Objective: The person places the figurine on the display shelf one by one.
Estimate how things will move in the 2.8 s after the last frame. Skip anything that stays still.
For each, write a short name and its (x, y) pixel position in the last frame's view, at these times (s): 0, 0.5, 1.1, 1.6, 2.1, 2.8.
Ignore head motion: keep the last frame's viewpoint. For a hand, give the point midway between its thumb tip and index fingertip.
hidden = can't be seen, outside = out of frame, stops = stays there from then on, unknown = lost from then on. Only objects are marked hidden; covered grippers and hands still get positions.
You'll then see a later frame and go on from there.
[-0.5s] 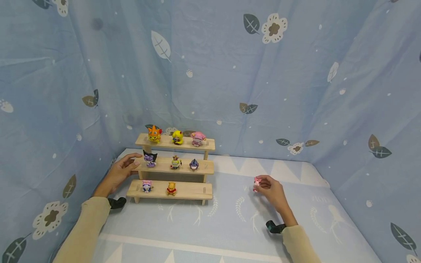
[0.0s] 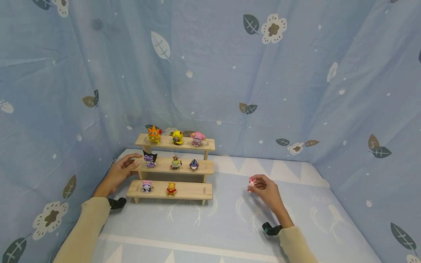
small pink and white figurine: (252, 183) (244, 182) (234, 184) (227, 184) (219, 186) (208, 186)
right hand: (248, 183) (241, 183) (230, 185) (223, 185) (215, 187) (204, 186)

